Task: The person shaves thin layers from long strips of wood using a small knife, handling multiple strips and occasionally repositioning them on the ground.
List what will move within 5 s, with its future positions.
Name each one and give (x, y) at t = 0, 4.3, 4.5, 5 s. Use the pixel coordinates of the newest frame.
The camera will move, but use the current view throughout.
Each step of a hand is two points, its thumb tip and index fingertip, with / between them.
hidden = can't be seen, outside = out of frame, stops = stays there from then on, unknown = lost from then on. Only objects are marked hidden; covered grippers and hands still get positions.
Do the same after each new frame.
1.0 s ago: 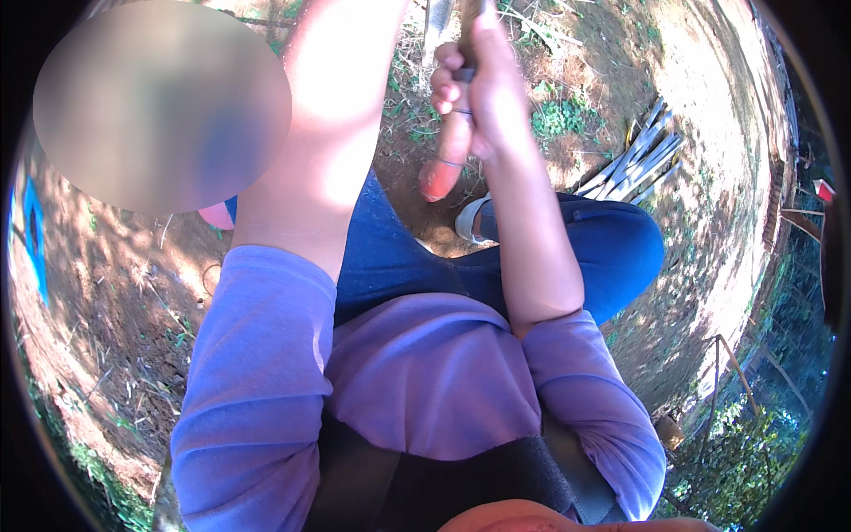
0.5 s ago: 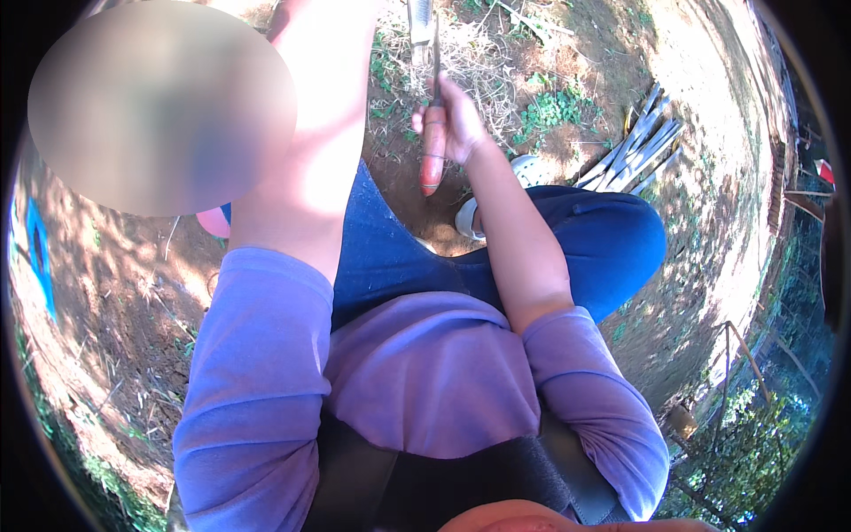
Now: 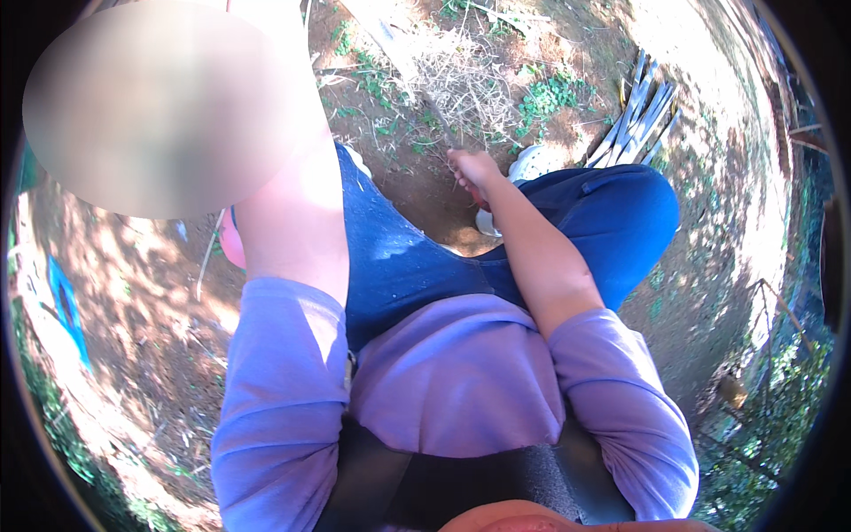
knife with reddish handle: (449, 141) (444, 131) (436, 131) (395, 79)
long pale wood strip: (372, 27) (413, 31) outside outside
right hand: (446, 151)/(453, 164) (438, 154)/(441, 155) (428, 149)/(431, 154) (391, 116)/(406, 121)

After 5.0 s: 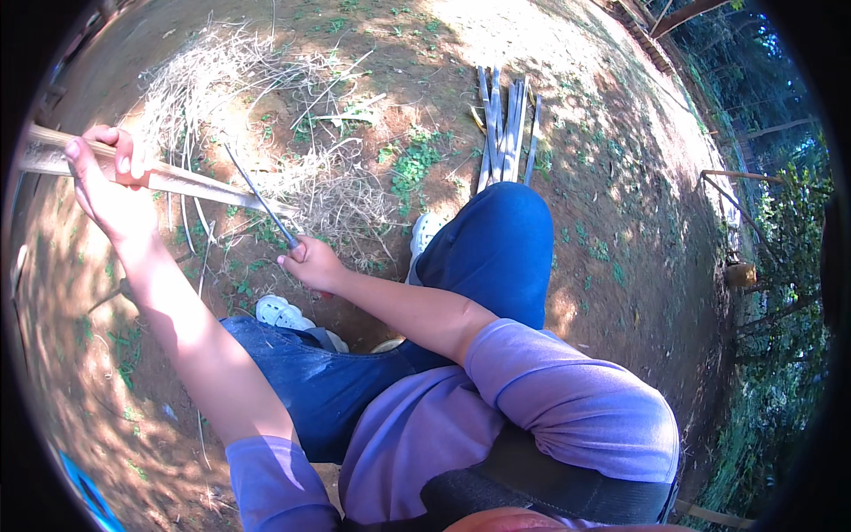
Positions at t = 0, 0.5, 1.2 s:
knife with reddish handle: (279, 226) (303, 230) (314, 232)
long pale wood strip: (140, 170) (138, 162) (157, 129)
left hand: (82, 140)/(120, 128) (75, 132)/(118, 122) (79, 104)/(144, 101)

